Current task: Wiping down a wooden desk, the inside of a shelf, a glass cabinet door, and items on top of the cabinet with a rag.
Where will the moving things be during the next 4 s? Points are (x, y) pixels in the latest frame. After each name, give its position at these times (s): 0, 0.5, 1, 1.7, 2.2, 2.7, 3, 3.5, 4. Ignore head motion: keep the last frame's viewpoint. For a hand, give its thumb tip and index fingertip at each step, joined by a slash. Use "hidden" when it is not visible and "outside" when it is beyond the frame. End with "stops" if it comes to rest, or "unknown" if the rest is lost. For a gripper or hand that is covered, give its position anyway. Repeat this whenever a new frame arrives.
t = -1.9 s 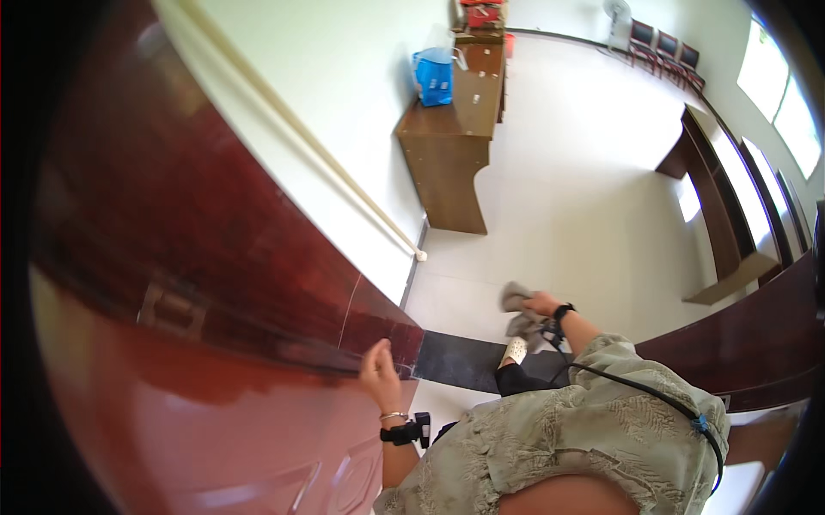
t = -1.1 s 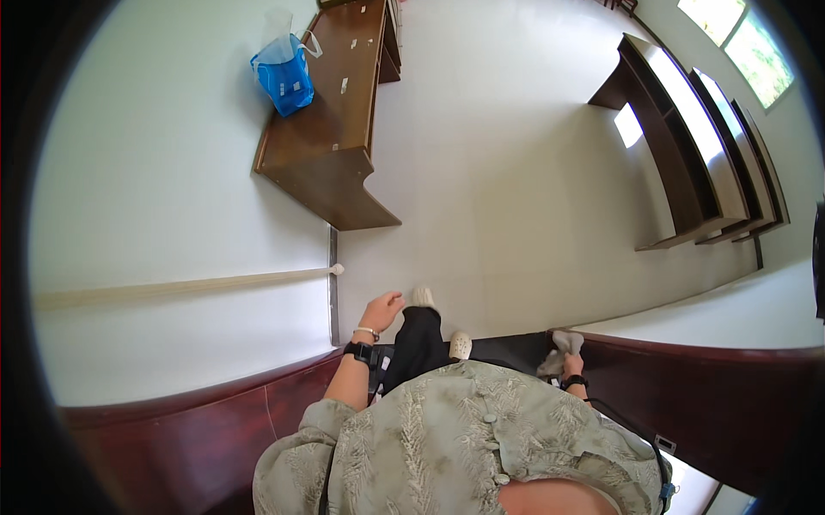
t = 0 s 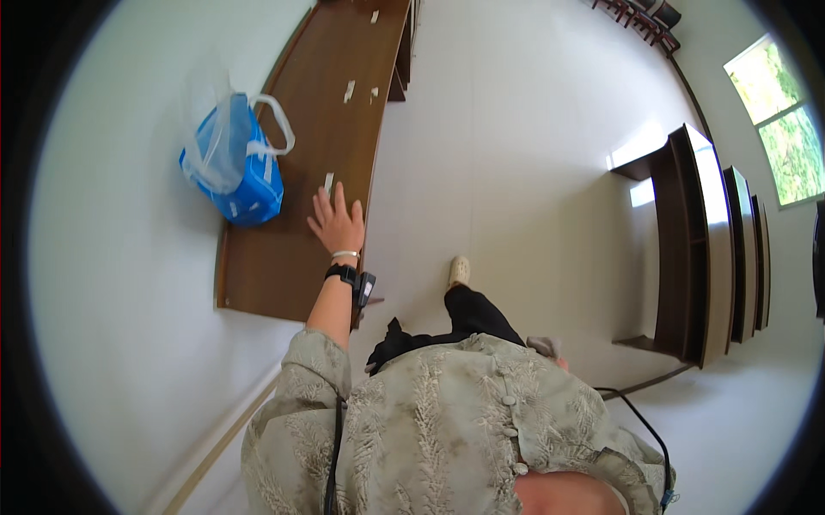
gray cloth rag: (541, 346) (556, 217) (354, 73) (338, 102) (304, 90) (331, 36) (325, 44) (315, 59) (317, 62)
left hand: (356, 200)/(338, 181) (338, 213)/(321, 201) (346, 235)/(328, 219) (322, 157)/(305, 163) (326, 165)/(308, 172) unknown
right hand: (546, 354)/(548, 351) (558, 208)/(559, 203) (372, 59)/(359, 55) (344, 119)/(320, 116) (300, 97)/(285, 97) (320, 36)/(314, 29) (309, 61)/(304, 53) (291, 73)/(295, 70) (295, 73)/(296, 67)

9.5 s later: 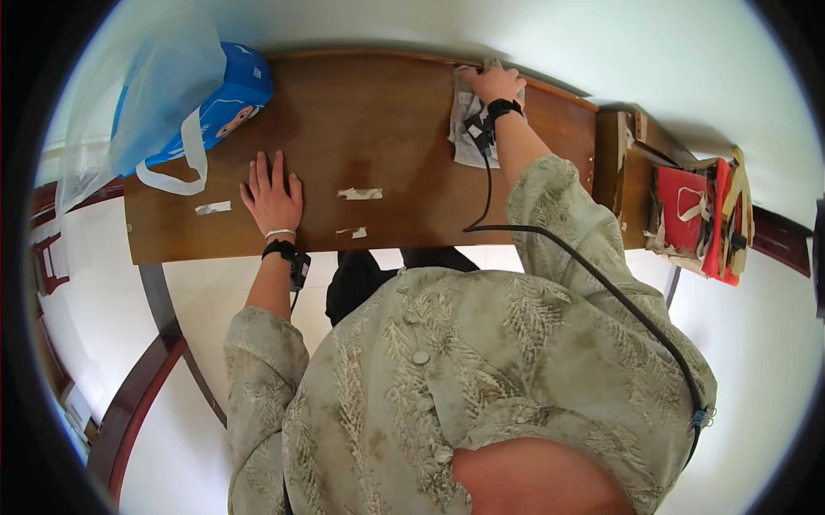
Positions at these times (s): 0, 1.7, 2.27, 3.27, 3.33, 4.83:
gray cloth rag: (483, 115) (483, 121) (381, 112) (570, 146) (568, 155) (510, 175)
right hand: (469, 74)/(487, 73) (452, 105)/(471, 79) (346, 124)/(343, 97) (575, 120)/(597, 121) (573, 133)/(594, 133) (502, 151)/(536, 143)

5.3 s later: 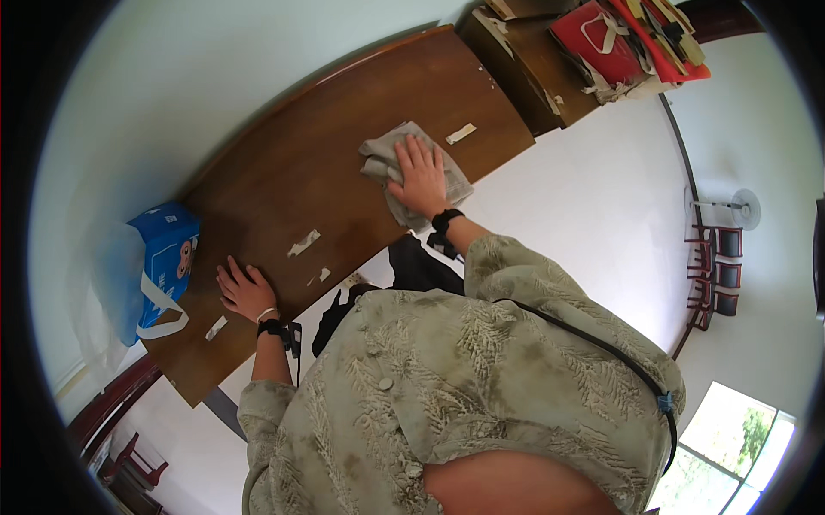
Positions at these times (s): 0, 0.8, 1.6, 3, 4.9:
gray cloth rag: (412, 175) (494, 144) (439, 182) (462, 182) (456, 154)
left hand: (249, 264)/(231, 253) (248, 265)/(229, 254) (263, 233)/(240, 221) (383, 151)/(382, 125) (385, 130)/(378, 102)
right hand: (392, 178)/(402, 140) (491, 132)/(521, 126) (427, 181)/(478, 176) (427, 168)/(434, 149) (425, 134)/(433, 120)

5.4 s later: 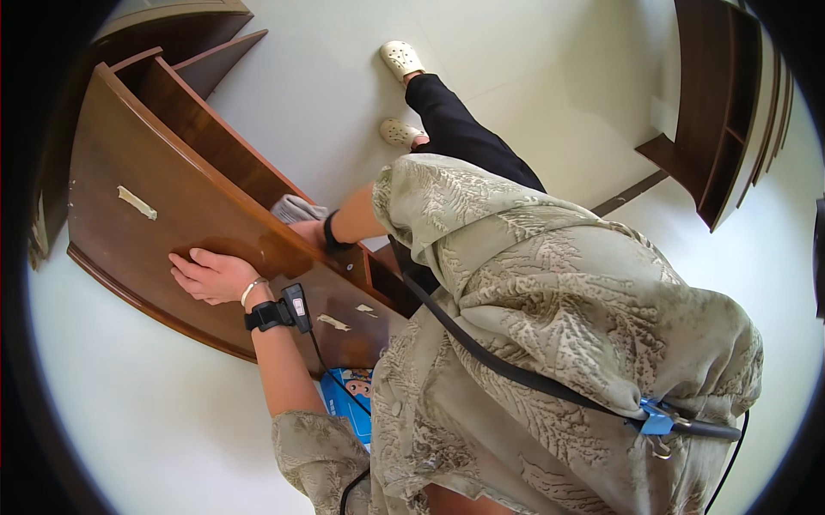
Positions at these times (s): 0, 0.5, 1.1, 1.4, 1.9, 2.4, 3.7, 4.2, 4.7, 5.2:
gray cloth rag: (297, 211) (324, 212) (372, 185) (408, 170) (380, 229) (363, 220) hidden (382, 282) (421, 294) (405, 264)
left hand: (193, 250)/(174, 254) (195, 244)/(176, 249) (232, 248)/(209, 247) (345, 303)/(324, 304) (353, 305)/(332, 307) (348, 300)/(327, 304) (343, 301)/(320, 303) stops
right hand: (285, 262)/(267, 258) (316, 273)/(298, 271) (389, 202)/(366, 204) (421, 174)/(401, 155) (387, 240)/(369, 213) (340, 249)/(320, 242) (338, 255)/(320, 255) (391, 291)/(376, 289) (431, 311)/(422, 309) (413, 282)/(409, 286)

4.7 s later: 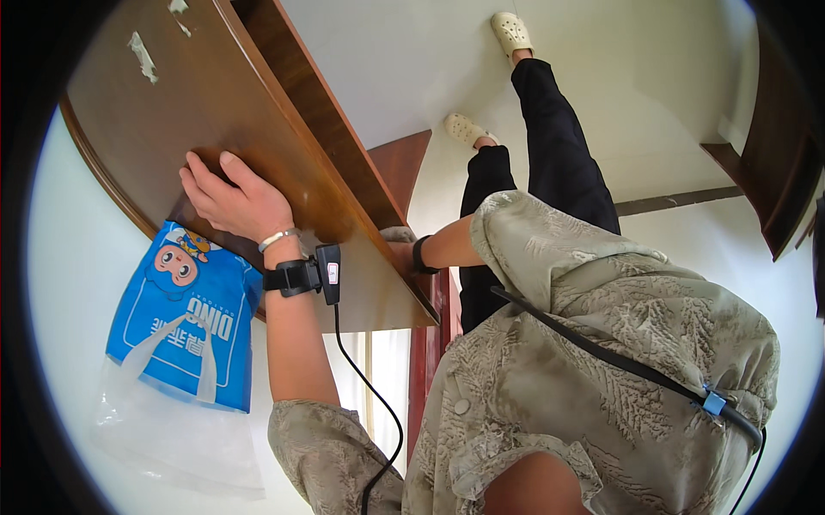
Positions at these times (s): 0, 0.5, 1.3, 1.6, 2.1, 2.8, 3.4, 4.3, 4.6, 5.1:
gray cloth rag: (397, 236) (385, 167) (324, 26) (199, 85) (208, 111) (138, 147) hidden hidden (182, 83) (191, 186)
blue tote bag with white handles and clear plastic liner: (186, 318) (186, 318) (186, 318) (186, 318) (186, 318) (186, 318) (231, 270) (64, 143) stops
left hand: (228, 152)/(194, 153) (233, 157)/(199, 155) (240, 161)/(204, 158) (249, 159)/(212, 159) (269, 152)/(234, 152) (278, 138)/(244, 135) (279, 265)/(274, 245) (205, 218)/(217, 211) (356, 280)/(369, 278) (391, 301)/(404, 284)
right hand: (403, 266)/(391, 260) (389, 199)/(378, 206) (323, 23)/outside (272, 96)/(205, 77) (243, 102)/(197, 105) (170, 147)/(144, 171) unknown

